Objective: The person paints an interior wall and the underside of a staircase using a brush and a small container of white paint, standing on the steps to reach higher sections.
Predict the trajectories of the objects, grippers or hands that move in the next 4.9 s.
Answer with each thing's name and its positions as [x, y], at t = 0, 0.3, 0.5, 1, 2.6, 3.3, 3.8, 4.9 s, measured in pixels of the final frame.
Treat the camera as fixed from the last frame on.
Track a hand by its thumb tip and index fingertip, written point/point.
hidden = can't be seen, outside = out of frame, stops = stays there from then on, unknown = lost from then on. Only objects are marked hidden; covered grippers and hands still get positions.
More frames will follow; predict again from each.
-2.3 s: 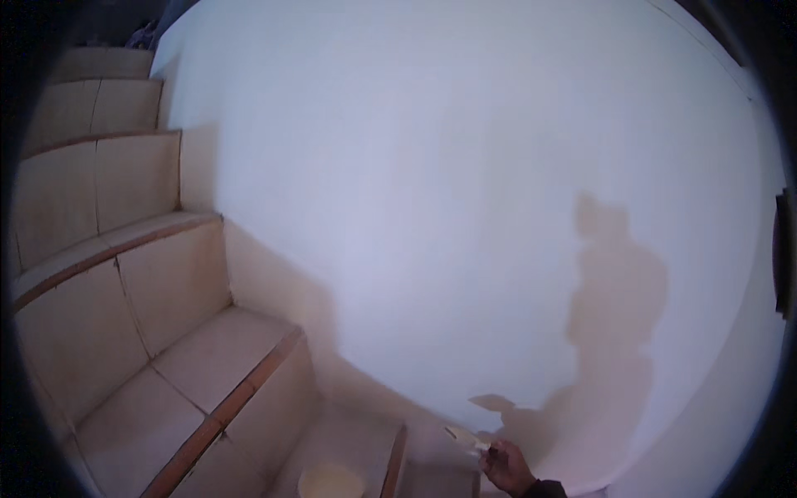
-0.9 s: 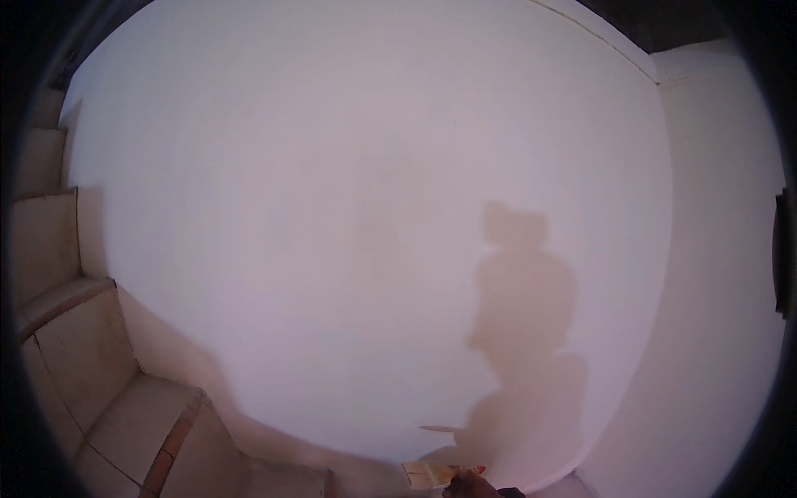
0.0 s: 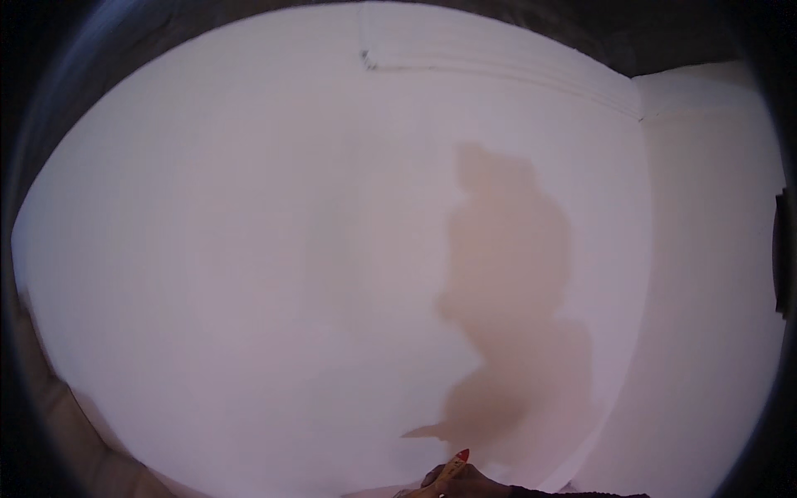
wooden paintbrush with red tip: [436, 483] [466, 461] [490, 447] [517, 364] outside [250, 50] [247, 40] [246, 56]
right hand: [444, 485]/[430, 480] [499, 454]/[478, 448] [519, 429]/[500, 432] [549, 353]/[537, 347] outside [249, 69]/[239, 52] [241, 59]/[233, 42] [244, 76]/[235, 52]

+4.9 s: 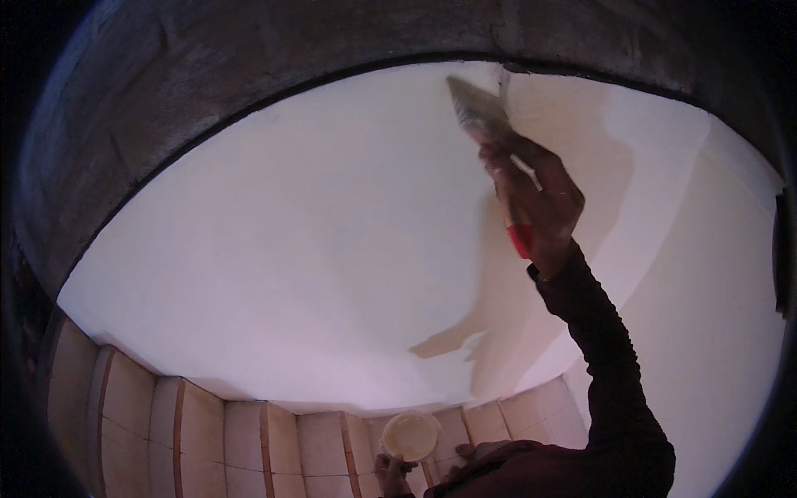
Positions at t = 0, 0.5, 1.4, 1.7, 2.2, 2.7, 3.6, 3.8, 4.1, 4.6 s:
wooden paintbrush with red tip: [493, 152] [514, 154] [469, 299] [479, 302] [480, 305] [477, 307] [496, 322] [496, 339] [494, 323] [450, 320]
small plastic paint container: [410, 437] [410, 437] [411, 436] [411, 432] [412, 432] [411, 432] [410, 432] [413, 437] [427, 439] [442, 437]
left hand: [399, 455]/[398, 457] [400, 457]/[397, 456] [399, 455]/[396, 454] [400, 451]/[397, 452] [402, 451]/[398, 450] [401, 450]/[397, 449] [399, 451]/[396, 451] [404, 453]/[400, 454] [418, 460]/[414, 458] [433, 451]/[434, 454]
right hand: [490, 170]/[487, 152] [524, 183]/[524, 171] [489, 295]/[470, 275] [504, 286]/[481, 282] [509, 296]/[488, 294] [514, 297]/[491, 296] [522, 303]/[501, 302] [525, 316]/[495, 316] [518, 280]/[493, 288] [476, 297]/[463, 284]

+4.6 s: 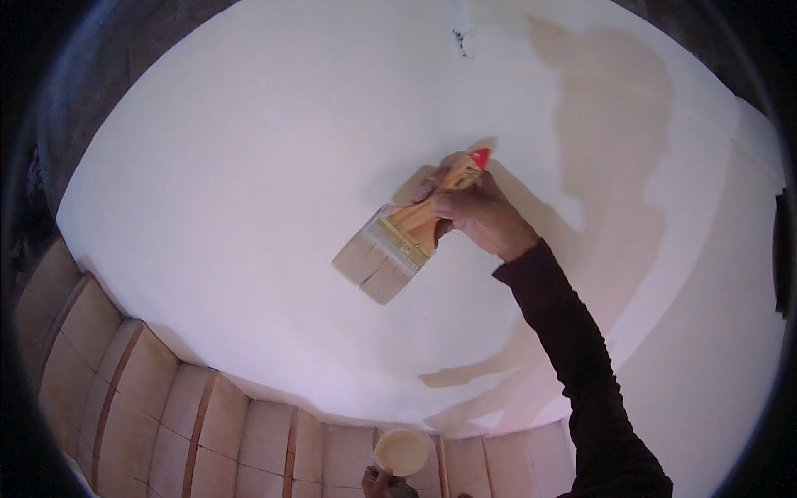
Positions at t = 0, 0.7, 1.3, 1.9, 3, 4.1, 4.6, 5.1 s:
wooden paintbrush with red tip: [411, 230] [569, 75] [494, 335] [488, 373] [500, 373] [566, 55] [569, 61] [500, 65]
small plastic paint container: [403, 452] [416, 445] [426, 443] [454, 408] [472, 402] [446, 420] stops
left hand: [388, 466]/[388, 471] [399, 461]/[401, 461] [411, 453]/[411, 453] [436, 425]/[432, 424] [457, 416]/[449, 418] [429, 437]/[429, 436] [432, 437]/[430, 444] [431, 439]/[431, 444]
right hand: [444, 197]/[433, 190] [586, 79]/[584, 69] [497, 326]/[495, 320] [491, 372]/[491, 365] [506, 367]/[506, 366] [577, 56]/[572, 49] [582, 66]/[578, 58] [499, 73]/[496, 56]

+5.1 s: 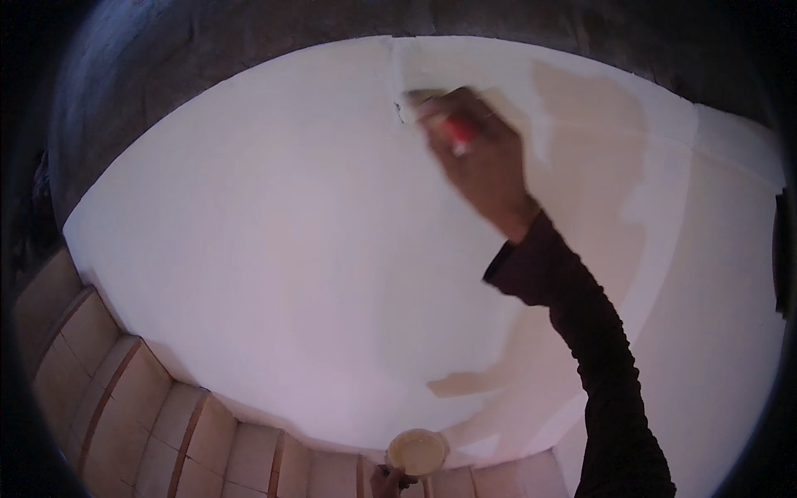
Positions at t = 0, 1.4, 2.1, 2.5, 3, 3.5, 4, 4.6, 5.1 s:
wooden paintbrush with red tip: [436, 115] [472, 132] [376, 69] [502, 42] [551, 100] [509, 112] [557, 123] [552, 96] [603, 397]
small plastic paint container: [417, 452] [421, 453] [415, 453] [415, 455] [422, 456] [426, 458] [422, 455] [420, 471] [428, 487]
left hand: [399, 467]/[400, 471] [405, 467]/[408, 472] [396, 465]/[398, 464] [397, 466]/[398, 469] [401, 469]/[400, 473] [407, 470]/[405, 473] [403, 467]/[402, 471] [393, 490]/[393, 489] outside
right hand: [435, 123]/[430, 106] [467, 146]/[467, 130] [388, 74]/[395, 73] [489, 57]/[490, 46] [558, 99]/[555, 94] [508, 135]/[506, 119] [548, 125]/[551, 114] [551, 96]/[550, 85] [630, 406]/[624, 397]

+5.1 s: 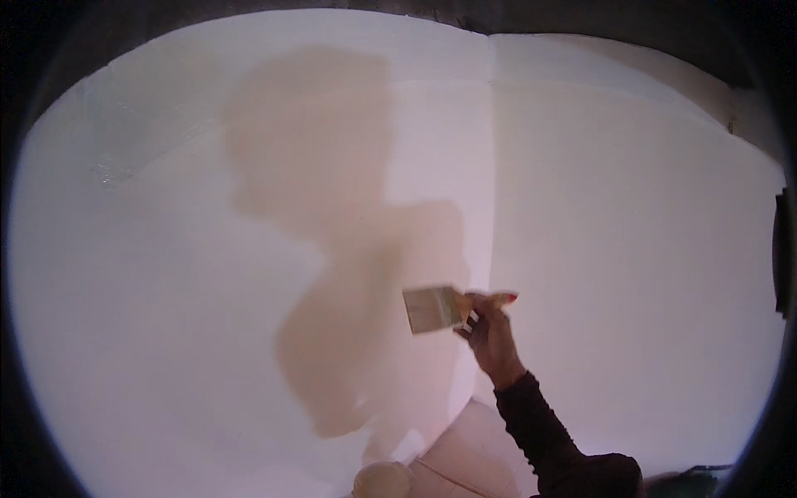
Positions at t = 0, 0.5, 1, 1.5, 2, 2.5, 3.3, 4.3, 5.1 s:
wooden paintbrush with red tip: [453, 308] [435, 340] [475, 358] [488, 412] [425, 403] [431, 418] outside hidden hidden
small plastic paint container: [382, 481] [371, 466] [360, 449] [393, 413] [418, 417] [420, 424] outside outside outside
left hand: outside [351, 477]/[352, 482] [331, 447]/[329, 449] [368, 412]/[367, 413] [388, 413]/[384, 411] [396, 416]/[395, 416] outside outside outside
right hand: [485, 300]/[474, 297] [461, 342]/[453, 347] [496, 369]/[493, 359] [518, 420]/[518, 411] [420, 403]/[439, 403] [430, 414]/[448, 417] unknown

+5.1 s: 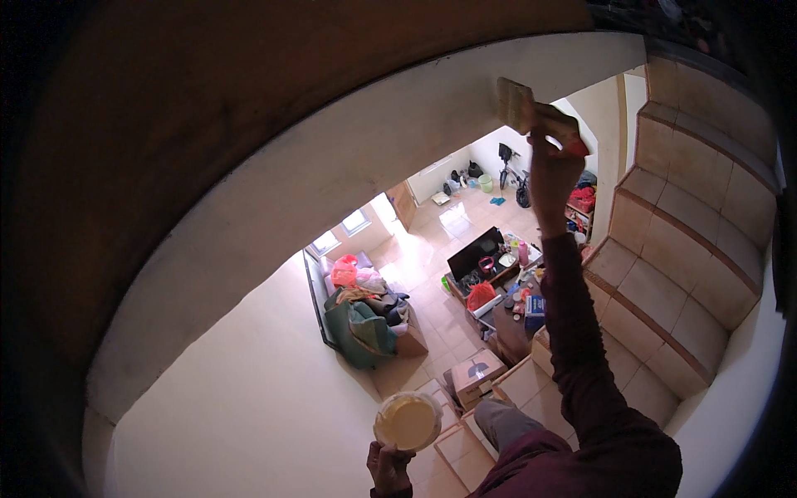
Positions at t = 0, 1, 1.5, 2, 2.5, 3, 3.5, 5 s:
wooden paintbrush with red tip: [538, 118] [470, 174] [585, 168] [600, 137] [593, 167] [609, 178] [608, 171] [574, 65]
small plastic paint container: [407, 422] [469, 363] [547, 281] [573, 213] [573, 210] [573, 215] [569, 221] [522, 287]
left hand: [399, 447]/[396, 446] [450, 382]/[448, 382] [532, 298]/[528, 302] [559, 232]/[554, 240] [562, 228]/[554, 239] [560, 234]/[554, 243] [556, 238]/[551, 247] [509, 313]/[501, 318]
right hand: [523, 127]/[527, 116] [476, 188]/[477, 171] [588, 167]/[582, 162] [596, 133]/[595, 133] [589, 162]/[586, 163] [624, 155]/[618, 167] [626, 152]/[616, 160] [573, 76]/[574, 67]

